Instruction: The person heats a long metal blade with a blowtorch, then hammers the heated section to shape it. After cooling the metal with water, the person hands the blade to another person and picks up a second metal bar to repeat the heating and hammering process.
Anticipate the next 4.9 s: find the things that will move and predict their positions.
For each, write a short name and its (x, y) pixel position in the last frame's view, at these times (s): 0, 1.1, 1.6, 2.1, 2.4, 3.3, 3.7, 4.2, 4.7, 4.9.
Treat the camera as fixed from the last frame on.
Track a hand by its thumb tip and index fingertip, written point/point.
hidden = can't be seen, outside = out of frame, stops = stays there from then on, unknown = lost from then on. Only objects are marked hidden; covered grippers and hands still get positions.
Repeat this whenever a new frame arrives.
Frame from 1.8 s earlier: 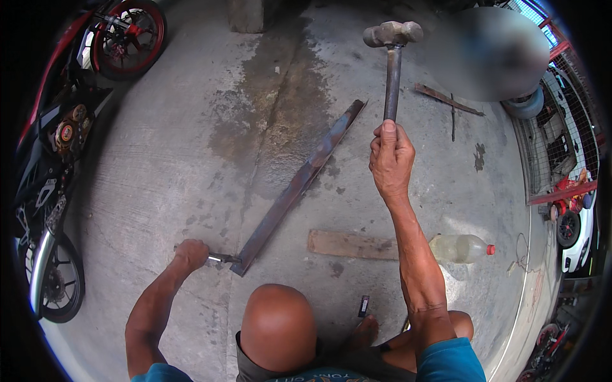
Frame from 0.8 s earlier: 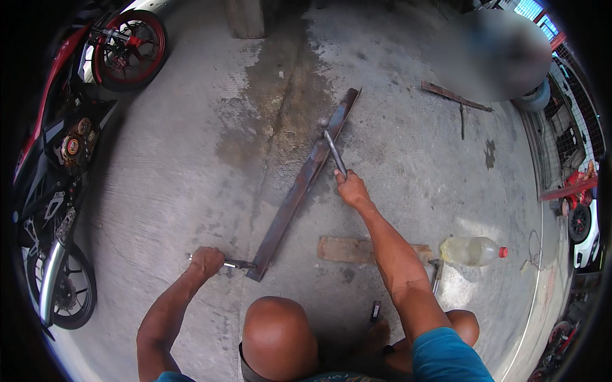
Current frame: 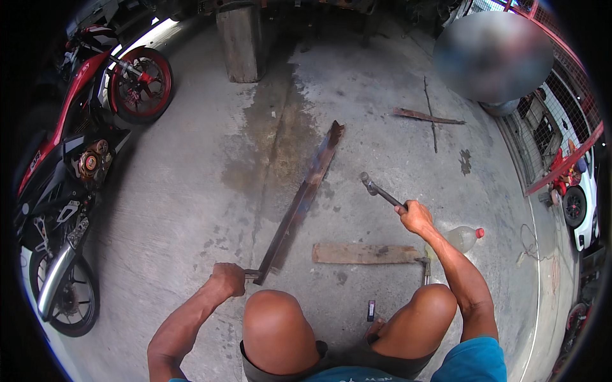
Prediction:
ball-peen hammer: (384, 195) (391, 242) stops
long metal blade: (303, 199) (308, 209) (305, 202) (323, 177) (330, 157) (343, 155) (331, 163) (326, 152) stops
locking pliers: (246, 274) (258, 291) (261, 287) (290, 243) (301, 215) (331, 216) (284, 212) (261, 212) stops
clear plastic bottle with red cap: (459, 240) (451, 245) (452, 237) (476, 211) (432, 221) (401, 249) (402, 248) (390, 246) (341, 220) (324, 224)
left hand: (240, 289)/(235, 281) (257, 305)/(250, 288) (270, 288)/(258, 281) (300, 242)/(288, 234) (319, 223)/(305, 208) (331, 233)/(318, 211) (285, 218)/(281, 203) (368, 205)/(343, 219) (346, 194)/(330, 192) (324, 201)/(317, 198)
right hand: (397, 208)/(406, 214) (439, 254)/(465, 247) (444, 237)/(458, 231) (480, 211)/(477, 197) (444, 196)/(420, 200) (392, 229)/(389, 231) (391, 230)/(389, 230) (382, 221)/(376, 229) (347, 192)/(336, 203) (331, 195)/(319, 206)

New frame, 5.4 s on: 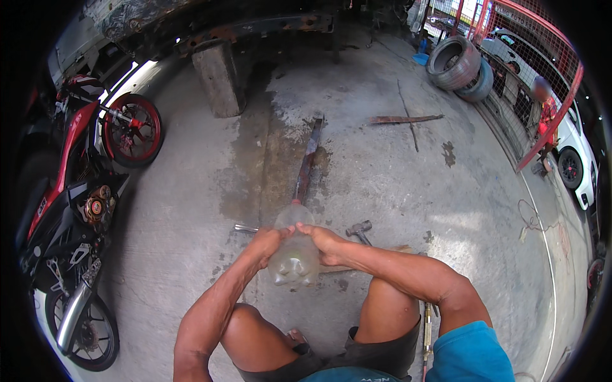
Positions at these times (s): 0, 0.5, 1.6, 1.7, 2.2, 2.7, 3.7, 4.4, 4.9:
right hand: (296, 223)/(290, 234) (299, 217)/(293, 227) (298, 217)/(294, 227) (299, 217)/(294, 227) (299, 217)/(296, 227) (300, 218)/(295, 229) (302, 217)/(298, 229) (300, 225)/(297, 237) (301, 221)/(303, 234)

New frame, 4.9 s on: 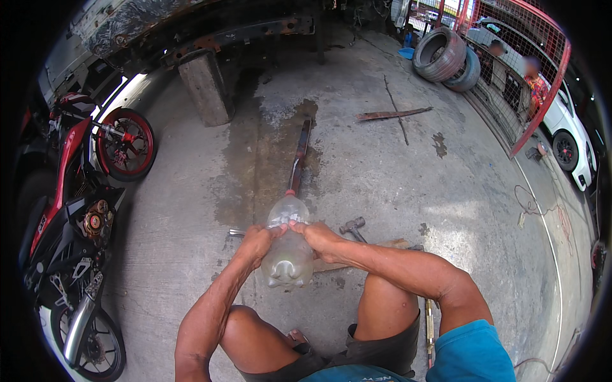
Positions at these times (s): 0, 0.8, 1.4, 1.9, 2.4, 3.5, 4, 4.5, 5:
clear plastic bottle with red cap: (288, 242) (289, 247) (288, 236) (288, 243) (296, 231) (269, 120) (282, 109) (312, 104) (336, 103)
left hand: (284, 227)/(281, 230) (285, 229)/(283, 238) (278, 221)/(276, 220) (278, 222)/(279, 227) (283, 242)/(281, 199) (281, 160)/(257, 121) (289, 132)/(273, 108) (285, 124)/(273, 109) (299, 116)/(285, 99)
right hand: (291, 221)/(295, 234) (291, 224)/(289, 235) (291, 218)/(293, 228) (291, 219)/(289, 233) (306, 201)/(289, 221) (291, 171)/(278, 110) (301, 137)/(291, 108) (325, 107)/(323, 70) (335, 117)/(338, 95)

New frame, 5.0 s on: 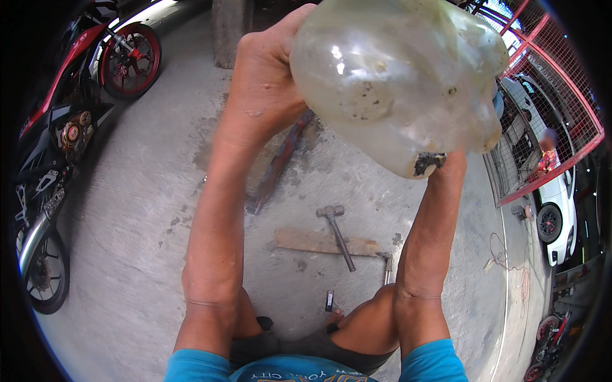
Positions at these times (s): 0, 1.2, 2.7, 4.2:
long metal blade: (281, 159) (281, 159) (281, 159) (309, 150)
locking pliers: (258, 195) (258, 195) (258, 195) (266, 227)
clear plastic bottle with red cap: (394, 78) (400, 70) (447, 50) (506, 98)
left hand: (349, 73)/(341, 49) (332, 64)/(327, 41) (268, 115)/(275, 65) (268, 243)/(259, 243)
right hand: (384, 92)/(396, 72) (383, 82)/(409, 56) (410, 69)/(432, 54) (496, 88)/(515, 85)

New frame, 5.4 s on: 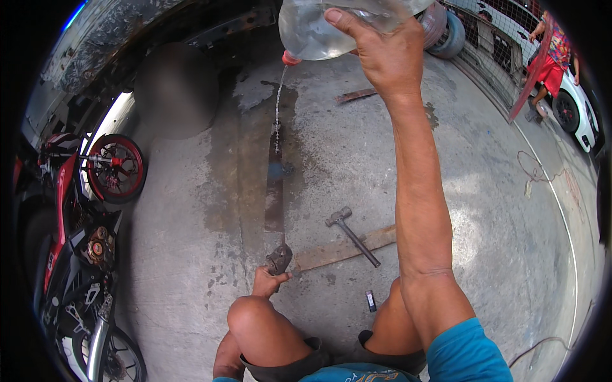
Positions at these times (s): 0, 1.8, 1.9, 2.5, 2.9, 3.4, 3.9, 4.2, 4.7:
long metal blade: (275, 178) (269, 196) (270, 195) (269, 174) (262, 137) (285, 151) (271, 142) (282, 139) (330, 113)
locking pliers: (277, 263) (272, 281) (273, 280) (253, 254) (221, 182) (252, 214) (254, 207) (266, 204) (358, 155)
clear plastic bottle with red cap: (344, 21) (302, 105) (302, 104) (343, 73) (348, 156) (357, 199) (371, 205) stops
left hand: (289, 275)/(284, 276) (290, 287)/(284, 280) (290, 287)/(285, 280) (262, 270)/(256, 268) (227, 208)/(217, 202) (255, 237)/(240, 227) (265, 229)/(254, 227) (273, 228)/(260, 224) (366, 182)/(352, 189)
right hand: (332, 15)/outside (285, 59)/(301, 43) (284, 59)/(301, 43) (332, 76)/(347, 68) (343, 158)/(357, 151) (355, 192)/(365, 192) (311, 124)/(323, 135) (355, 117)/(336, 129) (361, 212)/(349, 180)

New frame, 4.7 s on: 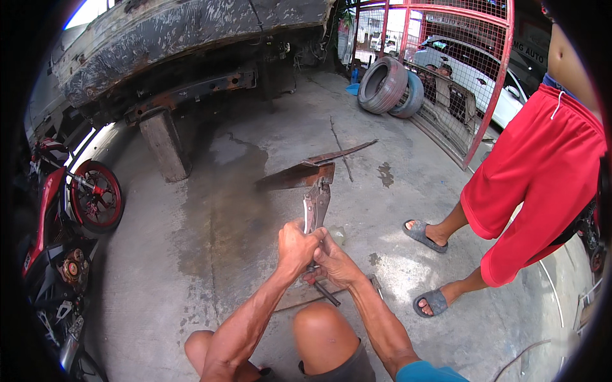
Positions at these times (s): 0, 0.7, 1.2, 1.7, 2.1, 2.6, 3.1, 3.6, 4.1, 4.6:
long metal blade: (295, 177) (371, 170) (368, 167) (374, 164) (386, 161) (397, 158) (397, 164) (377, 136) stops
locking pliers: (315, 209) (402, 209) (397, 200) (402, 194) (420, 184) (435, 179) (431, 187) (406, 115) stops
left hand: (322, 230)/(311, 236) (411, 228)/(401, 233) (410, 219)/(407, 210) (420, 219)/(414, 206) (442, 207)/(437, 196) (459, 194)/(461, 195) (456, 205)/(458, 201) (440, 201)/(431, 197) (226, 133)/(231, 141) (212, 205)/(213, 211)
right hand: (316, 250)/(309, 229) (401, 262)/(400, 221) (401, 235)/(405, 210) (416, 232)/(418, 228) (440, 219)/(435, 222) (454, 212)/(451, 211) (454, 224)/(454, 222) (461, 168)/(452, 174) (429, 352)/(419, 330) outside

